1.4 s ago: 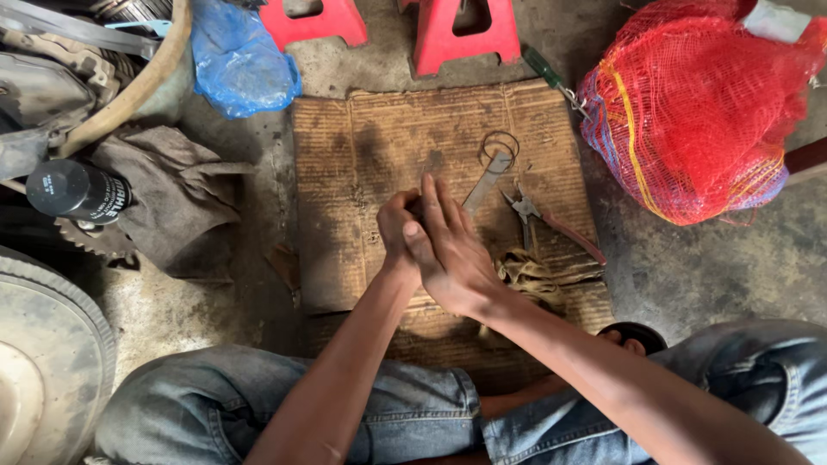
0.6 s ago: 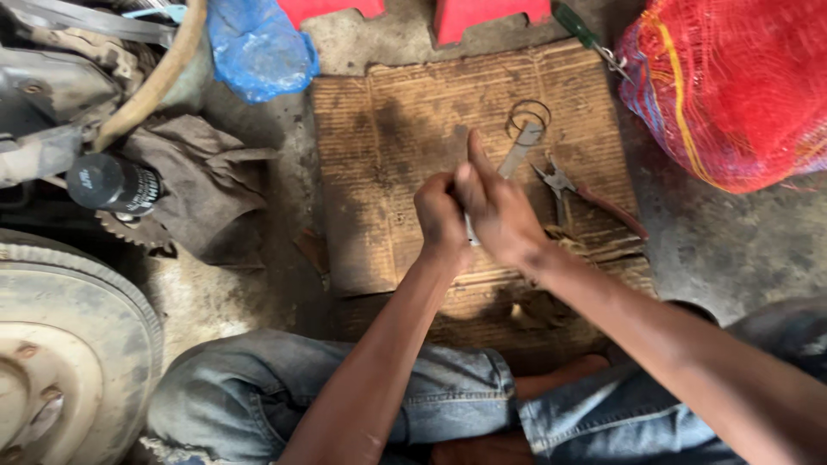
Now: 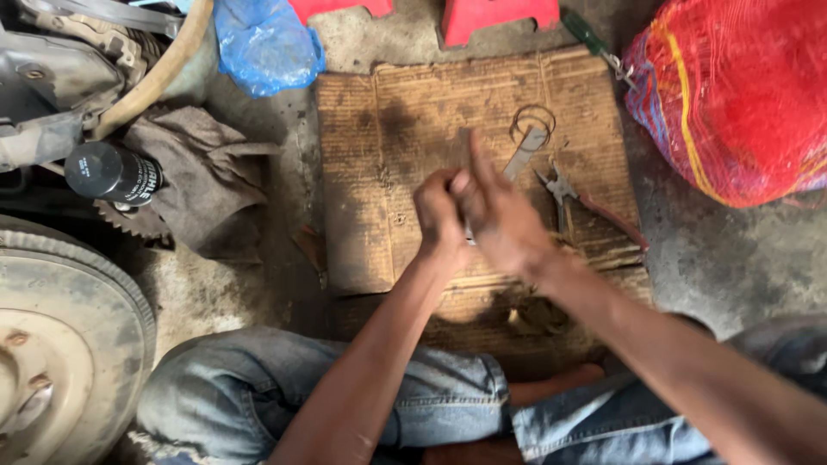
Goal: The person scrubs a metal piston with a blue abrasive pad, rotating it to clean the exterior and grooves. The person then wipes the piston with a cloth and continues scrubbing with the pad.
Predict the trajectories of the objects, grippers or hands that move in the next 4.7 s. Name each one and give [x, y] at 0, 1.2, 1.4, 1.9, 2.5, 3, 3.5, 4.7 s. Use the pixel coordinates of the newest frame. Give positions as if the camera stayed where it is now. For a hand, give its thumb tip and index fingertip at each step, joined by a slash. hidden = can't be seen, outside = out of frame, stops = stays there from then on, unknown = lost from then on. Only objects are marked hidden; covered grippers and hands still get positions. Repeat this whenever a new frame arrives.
silver metal piston: [468, 227] [465, 228] [462, 223] [466, 226] [457, 210] [461, 206] [467, 205] [450, 202]
blue abrasive pad: hidden hidden hidden hidden [497, 169] [468, 177] [476, 166] [450, 211]
left hand: [447, 173]/[460, 185] [442, 180]/[464, 190] [448, 181]/[464, 194] [447, 180]/[466, 190] [424, 162]/[459, 182] [441, 174]/[458, 179] [446, 171]/[458, 180] [443, 167]/[454, 180]
right hand: [438, 195]/[455, 137] [453, 170]/[492, 128] [427, 207]/[483, 132] [465, 194]/[503, 150] [508, 172]/[498, 160] [504, 210]/[448, 187] [514, 204]/[464, 183] [492, 247]/[442, 236]

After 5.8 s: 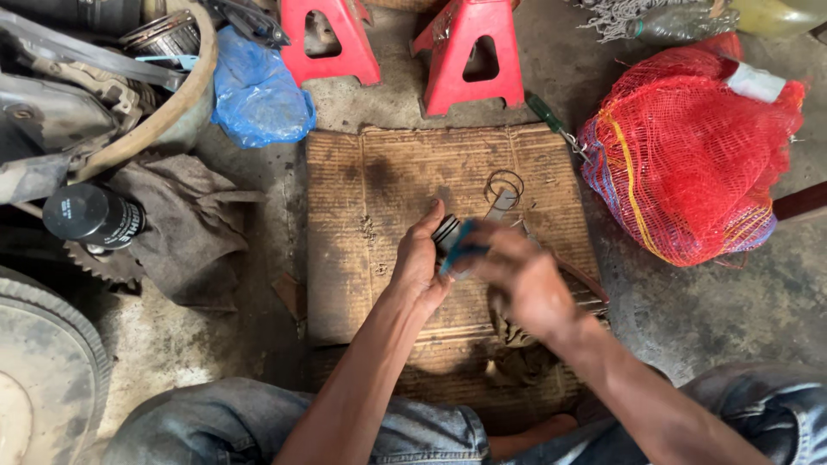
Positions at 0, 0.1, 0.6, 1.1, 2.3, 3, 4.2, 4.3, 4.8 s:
silver metal piston: [454, 244] [458, 249] [451, 248] [453, 255] [457, 266] [459, 265] [466, 266] [459, 263] [463, 269]
blue abrasive pad: [461, 247] [488, 227] [459, 245] [462, 235] [448, 245] [454, 236] [463, 234] [446, 252] [445, 247]
left hand: [440, 199]/[455, 222] [435, 202]/[447, 219] [441, 208]/[446, 221] [440, 205]/[450, 219] [444, 218]/[455, 225] [446, 228]/[455, 231] [453, 224]/[466, 229] [457, 209]/[457, 231] [456, 215]/[458, 228]
right hand: [500, 279]/[459, 268] [510, 259]/[474, 236] [499, 283]/[457, 260] [504, 272]/[452, 257] [489, 265]/[461, 257] [482, 255]/[460, 249] [503, 265]/[468, 244] [489, 286]/[453, 275] [486, 276]/[449, 267]

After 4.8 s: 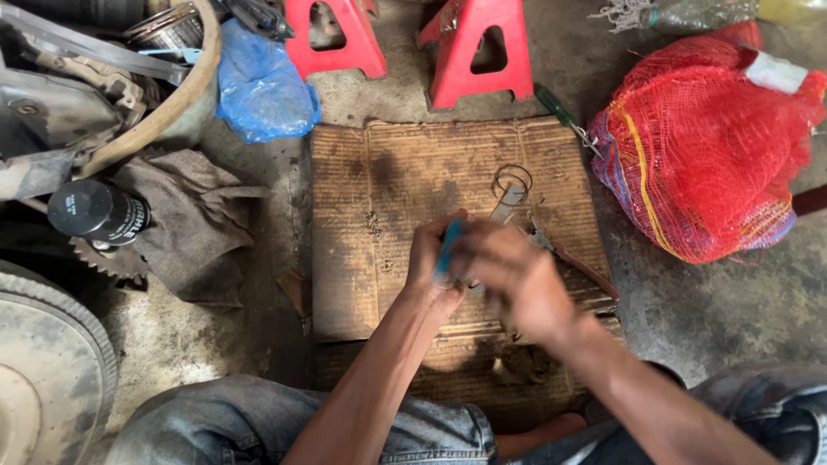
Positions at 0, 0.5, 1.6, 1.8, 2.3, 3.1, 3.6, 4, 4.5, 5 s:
silver metal piston: [468, 269] [464, 262] [457, 255] [454, 252] [441, 255] [442, 257] [435, 256] [439, 251] [443, 254] [438, 273]
blue abrasive pad: [450, 247] [465, 230] [478, 233] [511, 202] [456, 242] [463, 244] [455, 250] [456, 239] [468, 234] [456, 264]
left hand: [462, 214]/[463, 227] [450, 223]/[463, 230] [450, 216]/[456, 226] [439, 204]/[459, 220] [416, 199]/[445, 220] [431, 215]/[455, 228] [417, 203]/[448, 223] [424, 206]/[455, 217] [412, 203]/[447, 224] [444, 209]/[465, 248]
right hand: [492, 277]/[453, 268] [502, 260]/[470, 248] [510, 262]/[481, 251] [552, 229]/[517, 207] [484, 277]/[445, 263] [497, 273]/[451, 262] [495, 289]/[447, 268] [491, 267]/[447, 253] [509, 261]/[465, 245] [500, 282]/[456, 288]

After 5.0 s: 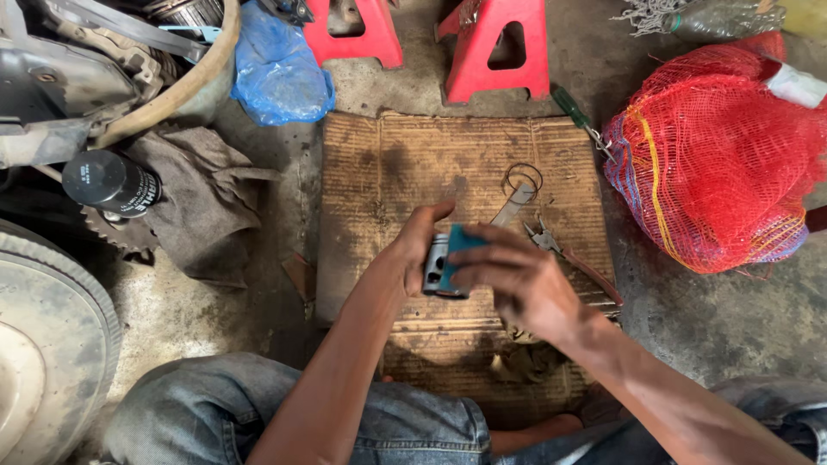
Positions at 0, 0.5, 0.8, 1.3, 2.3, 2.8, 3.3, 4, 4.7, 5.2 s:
silver metal piston: [442, 265] [436, 266] [448, 266] [443, 246] [456, 255] [459, 257] stops
blue abrasive pad: [461, 256] [451, 272] [474, 232] [499, 188] [462, 220] [459, 223] [472, 211] [464, 215] [458, 223] [449, 227]
left hand: [451, 202]/[470, 241] [442, 193]/[476, 248] [443, 192]/[479, 245] [409, 171]/[455, 212] [436, 218]/[440, 220] [436, 220]/[428, 218] [438, 225]/[425, 221] [432, 226]/[438, 230] [431, 225]/[438, 225] [446, 220]/[441, 221]
right hand: [504, 276]/[460, 279] [488, 306]/[454, 298] [506, 260]/[466, 247] [517, 211]/[504, 189] [493, 252]/[453, 247] [491, 266]/[457, 260] [501, 243]/[468, 242] [504, 251]/[460, 226] [507, 254]/[475, 256] [492, 273]/[452, 256]

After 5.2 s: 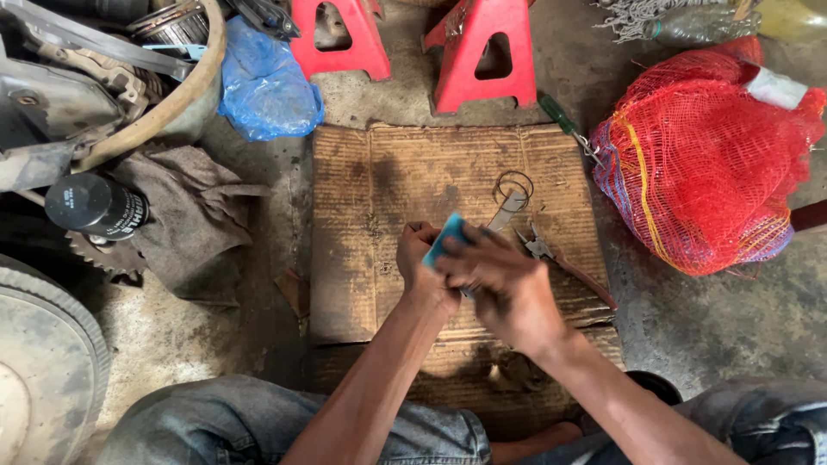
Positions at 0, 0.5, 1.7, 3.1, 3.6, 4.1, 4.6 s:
blue abrasive pad: [446, 240] [534, 202] [502, 241] [457, 242] [463, 240] [464, 239] [529, 219]
left hand: [442, 231]/[437, 233] [448, 224]/[440, 229] [476, 220]/[480, 212] [422, 220]/[438, 237] [423, 218]/[435, 238] [424, 215]/[441, 230] [421, 206]/[446, 226]
right hand: [489, 285]/[449, 270] [541, 190]/[530, 193] [503, 233]/[491, 217] [458, 274]/[453, 256] [461, 275]/[455, 260] [466, 265]/[457, 249] [511, 221]/[508, 210]

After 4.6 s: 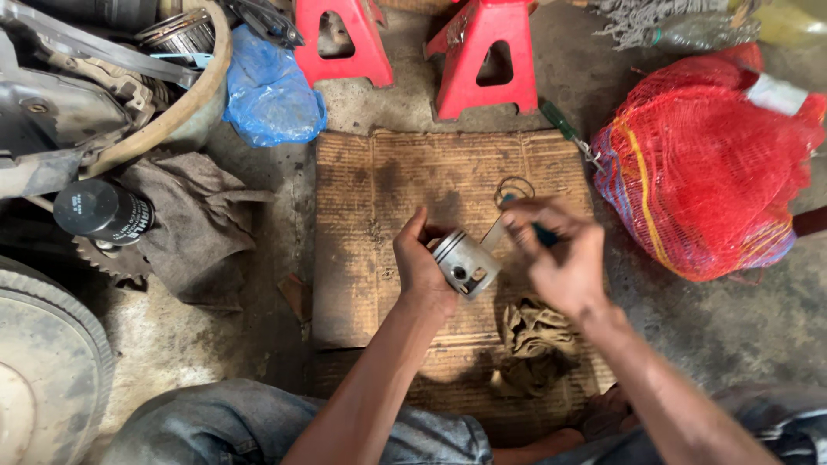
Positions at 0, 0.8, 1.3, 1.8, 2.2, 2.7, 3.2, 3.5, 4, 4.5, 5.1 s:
silver metal piston: [464, 262] [440, 261] [436, 256] [434, 257] [446, 264] [444, 262] [433, 258] [436, 254] [449, 264] [452, 263] [458, 281]
blue abrasive pad: [527, 220] [451, 255] [449, 239] [448, 238] [448, 238] [447, 238] [446, 238] [443, 244] hidden hidden [445, 251]
left hand: [421, 207]/[446, 227] [411, 214]/[422, 230] [409, 215]/[419, 238] [404, 214]/[421, 231] [408, 207]/[425, 233] [395, 208]/[425, 240] [392, 205]/[414, 230] [379, 199]/[401, 233] [401, 208]/[416, 233] [400, 209]/[422, 234] [408, 217]/[439, 238]
right hand: [509, 222]/[507, 210] [469, 273]/[465, 240] [474, 267]/[464, 229] [471, 270]/[462, 240] [469, 258]/[465, 216] [478, 255]/[464, 205] [474, 273]/[460, 230] [462, 277]/[452, 257] [475, 273]/[456, 233] [479, 265]/[457, 224] [485, 285]/[463, 277]

